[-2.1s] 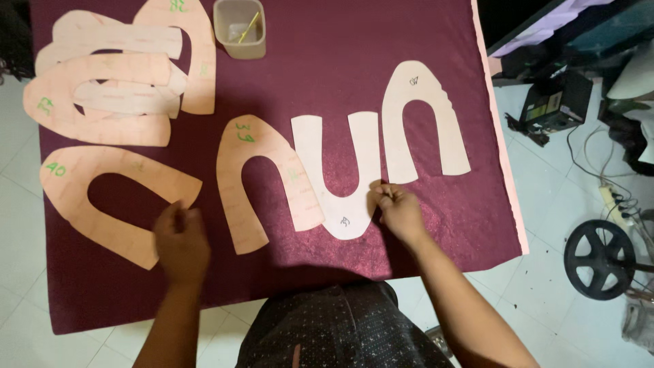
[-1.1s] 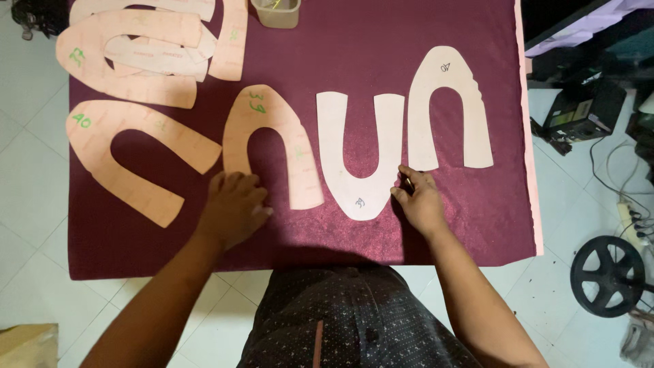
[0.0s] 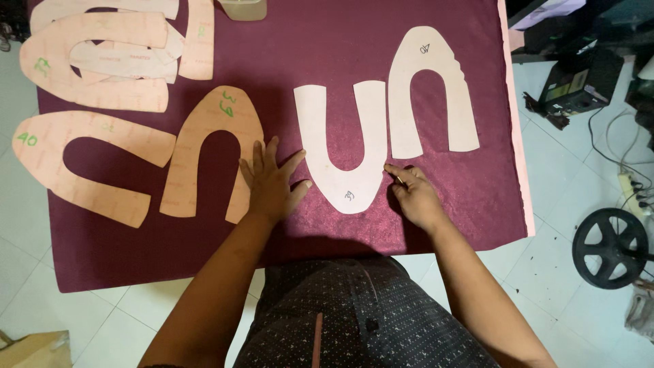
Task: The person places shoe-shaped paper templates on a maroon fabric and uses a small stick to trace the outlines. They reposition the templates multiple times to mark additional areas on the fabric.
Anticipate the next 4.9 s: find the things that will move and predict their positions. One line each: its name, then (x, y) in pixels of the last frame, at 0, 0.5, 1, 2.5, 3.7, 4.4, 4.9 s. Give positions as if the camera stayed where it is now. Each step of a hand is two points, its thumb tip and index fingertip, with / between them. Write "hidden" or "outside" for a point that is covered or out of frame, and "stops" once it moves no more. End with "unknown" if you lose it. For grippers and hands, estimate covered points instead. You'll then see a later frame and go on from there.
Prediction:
left hand: (310, 187)/(302, 154) (316, 193)/(301, 153) (314, 189)/(301, 153) (325, 207)/(302, 160) (326, 204)/(303, 156) (353, 217)/(357, 196) (350, 219)/(357, 197)
right hand: (392, 187)/(385, 164) (388, 190)/(383, 167) (373, 189)/(387, 166) (389, 186)/(389, 163) (385, 191)/(385, 167) (378, 187)/(391, 163) (377, 188)/(390, 163)

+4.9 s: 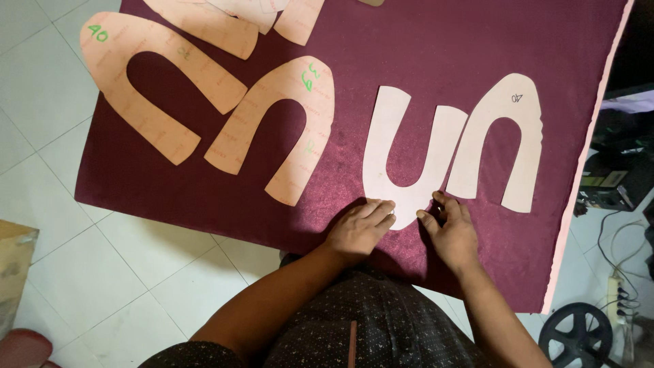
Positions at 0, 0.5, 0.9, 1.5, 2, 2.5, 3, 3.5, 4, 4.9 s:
thin gold tracing stick: (439, 209) (437, 207) (417, 180) (384, 204) (381, 195) (373, 156) (381, 129) (375, 171) (387, 94) (393, 87)
left hand: (377, 234)/(391, 215) (378, 231)/(388, 217) (390, 233)/(387, 216) (392, 236)/(388, 222) (390, 237)/(390, 217) (382, 224)/(385, 213) (380, 207)/(379, 179) (390, 196)/(386, 181) (366, 189)/(383, 145) (362, 190)/(383, 141)
right hand: (417, 214)/(437, 194) (416, 213)/(437, 194) (415, 180)/(413, 184) (381, 205)/(377, 199) (379, 194)/(378, 190) (375, 159)/(375, 157) (383, 133)/(382, 130) (380, 159)/(377, 153) (385, 85)/(388, 84) (394, 86)/(395, 83)

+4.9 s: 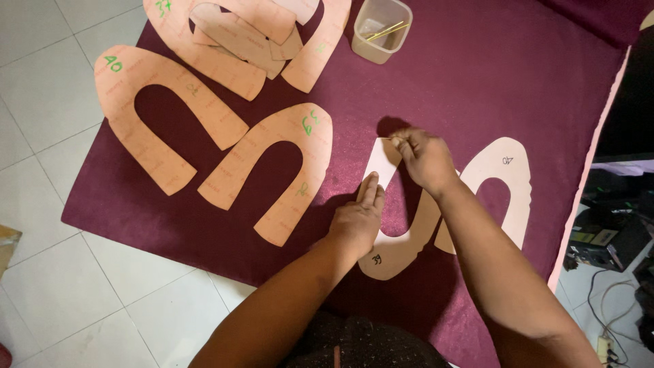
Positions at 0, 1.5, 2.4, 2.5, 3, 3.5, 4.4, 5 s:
thin gold tracing stick: (389, 139) (410, 153) (385, 214) (383, 214) (384, 230) (402, 236) (433, 179) (437, 165)
left hand: (351, 231)/(377, 186) (362, 249)/(376, 186) (363, 250)/(377, 185) (364, 250)/(377, 186) (366, 244)/(376, 185) (364, 244)/(374, 186) (374, 217)/(404, 197) (375, 233)/(418, 203)
right hand: (390, 139)/(392, 135) (415, 146)/(413, 146) (391, 219)/(389, 214) (391, 221)/(389, 214) (393, 236)/(390, 231) (412, 236)/(410, 237) (438, 181)/(438, 177) (438, 168)/(438, 166)

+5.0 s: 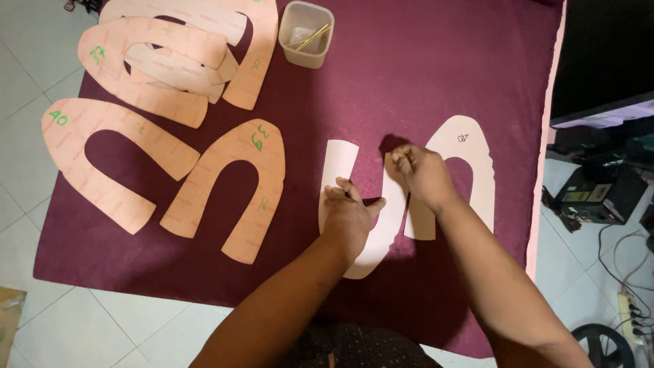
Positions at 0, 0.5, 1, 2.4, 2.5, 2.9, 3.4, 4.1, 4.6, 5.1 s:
thin gold tracing stick: (393, 154) (396, 151) (411, 156) (403, 234) (400, 237) (393, 250) (396, 243) (404, 230) hidden hidden
left hand: (343, 232)/(381, 195) (341, 233)/(381, 196) (342, 229)/(383, 195) (332, 231)/(381, 196) (330, 234)/(379, 198) (329, 229)/(382, 199) (330, 229)/(382, 199) (331, 230)/(382, 198) (329, 231)/(380, 201) (328, 226)/(376, 196)
right hand: (395, 157)/(395, 155) (399, 153)/(398, 149) (416, 159)/(419, 156) (408, 239)/(406, 235) (401, 245)/(402, 240) (396, 257)/(397, 253) (406, 244)/(406, 245) (408, 237)/(405, 240) (383, 279)/(381, 273) (381, 280)/(380, 276)

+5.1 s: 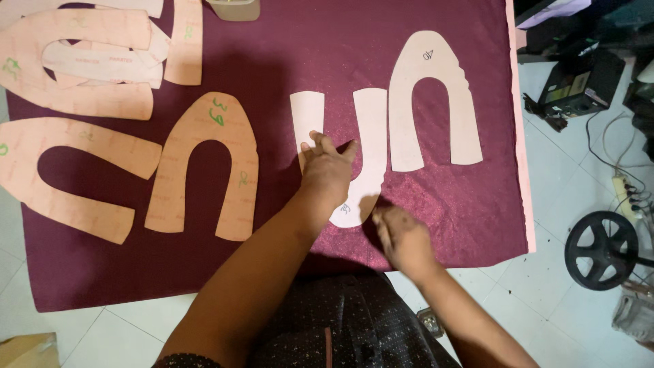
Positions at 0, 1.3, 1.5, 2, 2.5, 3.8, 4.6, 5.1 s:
thin gold tracing stick: hidden (351, 236) (351, 231) (340, 224) (340, 213) (334, 184) (336, 193) (340, 214)
left hand: (314, 182)/(354, 139) (322, 179)/(315, 147) (333, 190)/(319, 151) (323, 187)/(314, 166) (322, 187)/(315, 163) (358, 224)/(349, 209) (361, 216)/(350, 200) (376, 227)/(358, 208)
right hand: (380, 219)/(378, 216) (355, 238)/(357, 233) (355, 237)/(356, 229) (342, 229)/(345, 226) (344, 224)/(343, 218) (349, 184)/(343, 182) (331, 193)/(328, 190) (349, 215)/(344, 214)

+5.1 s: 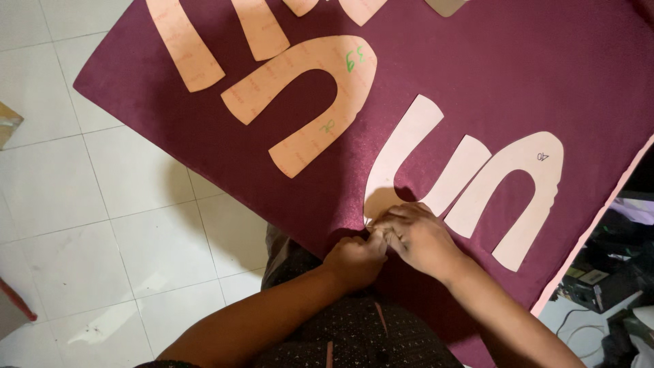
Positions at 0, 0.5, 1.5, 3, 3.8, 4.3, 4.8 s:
white U-shaped paper template marked 39: (383, 203) (383, 203) (383, 203) (436, 160) (447, 93) (440, 89) (439, 91)
orange U-shaped paper template marked 39: (331, 62) (331, 62) (331, 62) (331, 62) (335, 66) (292, 31) (289, 31)
thin gold tracing stick: (373, 226) (401, 222) (442, 213) (498, 241) (455, 186) (451, 179) (446, 182)
left hand: (384, 260)/(381, 232) (377, 240)/(378, 225) (381, 226)/(395, 219) (403, 131)/(416, 125) (328, 170)/(313, 117) (300, 134)/(291, 89) (335, 148)/(350, 129)
right hand: (380, 232)/(376, 228) (415, 227)/(407, 227) (448, 217)/(447, 214) (532, 225)/(493, 219) (437, 181)/(450, 169) (430, 175)/(440, 172) (428, 177)/(438, 174)

